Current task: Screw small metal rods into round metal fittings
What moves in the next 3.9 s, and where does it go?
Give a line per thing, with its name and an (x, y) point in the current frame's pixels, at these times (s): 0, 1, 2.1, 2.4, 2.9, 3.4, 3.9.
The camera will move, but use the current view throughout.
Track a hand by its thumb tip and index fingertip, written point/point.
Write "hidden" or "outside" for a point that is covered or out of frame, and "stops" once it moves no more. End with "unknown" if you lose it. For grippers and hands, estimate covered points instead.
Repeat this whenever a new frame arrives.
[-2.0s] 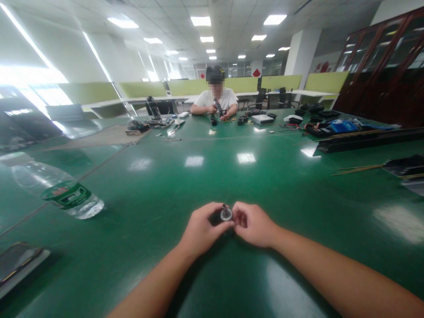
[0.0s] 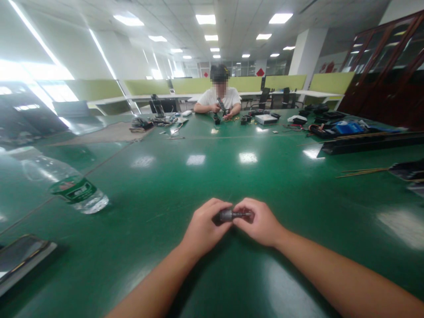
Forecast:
round metal fitting with rod: (227, 216) (225, 216) (223, 216) (221, 214) (218, 212) (216, 210) (210, 202)
left hand: (230, 219)/(234, 210) (229, 219)/(231, 214) (227, 219)/(229, 212) (226, 219)/(227, 211) (221, 216)/(223, 208) (220, 215)/(222, 207) (217, 205)/(212, 197)
right hand: (236, 220)/(234, 216) (236, 221)/(235, 219) (234, 220)/(236, 218) (235, 219)/(236, 217) (238, 216)/(238, 214) (239, 214)/(239, 213) (250, 195)/(250, 204)

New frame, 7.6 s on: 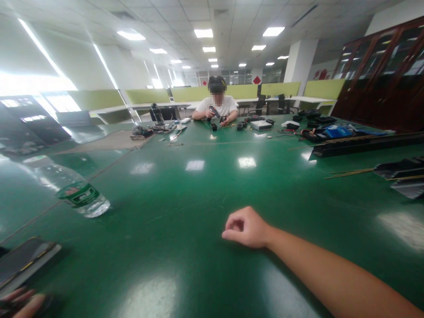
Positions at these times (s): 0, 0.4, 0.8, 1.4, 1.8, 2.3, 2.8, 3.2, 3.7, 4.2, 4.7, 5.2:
round metal fitting with rod: hidden hidden (135, 219) (224, 211) (224, 209) (223, 210) (221, 210) stops
right hand: (222, 237)/(228, 236) (222, 238)/(227, 237) (224, 229)/(226, 227) (236, 215)/(229, 206) (234, 217)/(227, 214) (234, 218)/(228, 207) (233, 218)/(228, 211) (232, 217)/(229, 211) (231, 218)/(228, 213) (231, 218)/(230, 215) (230, 218)/(231, 216) (229, 215)/(230, 214)

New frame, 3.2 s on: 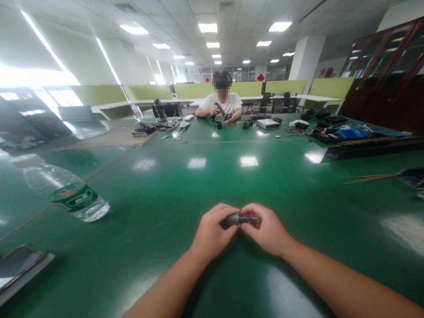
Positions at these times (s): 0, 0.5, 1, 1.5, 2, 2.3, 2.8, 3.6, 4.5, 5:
round metal fitting with rod: (234, 219) (234, 219) (234, 221) (233, 222) (231, 219) (230, 219) (227, 217) (223, 215) (190, 210) (136, 254)
left hand: (237, 223)/(242, 215) (234, 223)/(242, 215) (234, 224)/(242, 216) (234, 224)/(242, 216) (233, 222)/(240, 213) (232, 221)/(238, 213) (229, 220)/(235, 210) (226, 218)/(230, 210) (201, 216)/(190, 207) unknown
right hand: (244, 225)/(241, 217) (244, 226)/(240, 220) (244, 227)/(243, 223) (243, 226)/(243, 223) (242, 222)/(242, 221) (242, 221)/(242, 219) (243, 220)/(244, 218) (244, 219)/(245, 217) (261, 194)/(261, 211) (258, 196)/(259, 213)

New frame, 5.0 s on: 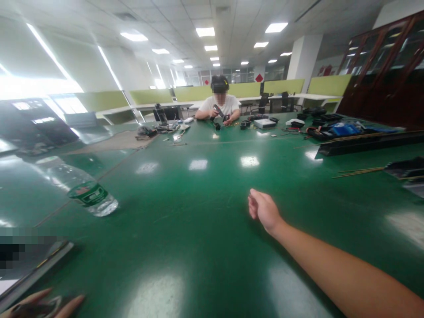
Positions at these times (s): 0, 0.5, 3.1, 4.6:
round metal fitting with rod: (144, 235) (48, 309) (133, 226) (221, 207)
right hand: (250, 189)/(251, 204) (236, 208)/(243, 219) (230, 220)/(237, 230) (240, 217)/(235, 204)

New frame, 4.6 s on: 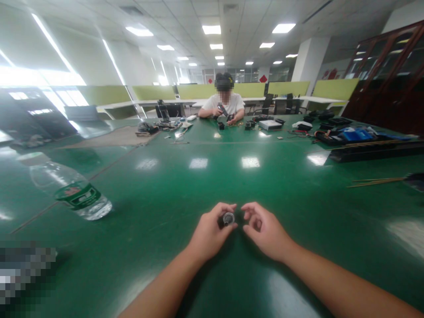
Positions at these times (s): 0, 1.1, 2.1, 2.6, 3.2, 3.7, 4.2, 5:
right hand: (247, 228)/(241, 212) (246, 229)/(241, 219) (246, 228)/(241, 218) (245, 225)/(240, 219) stops

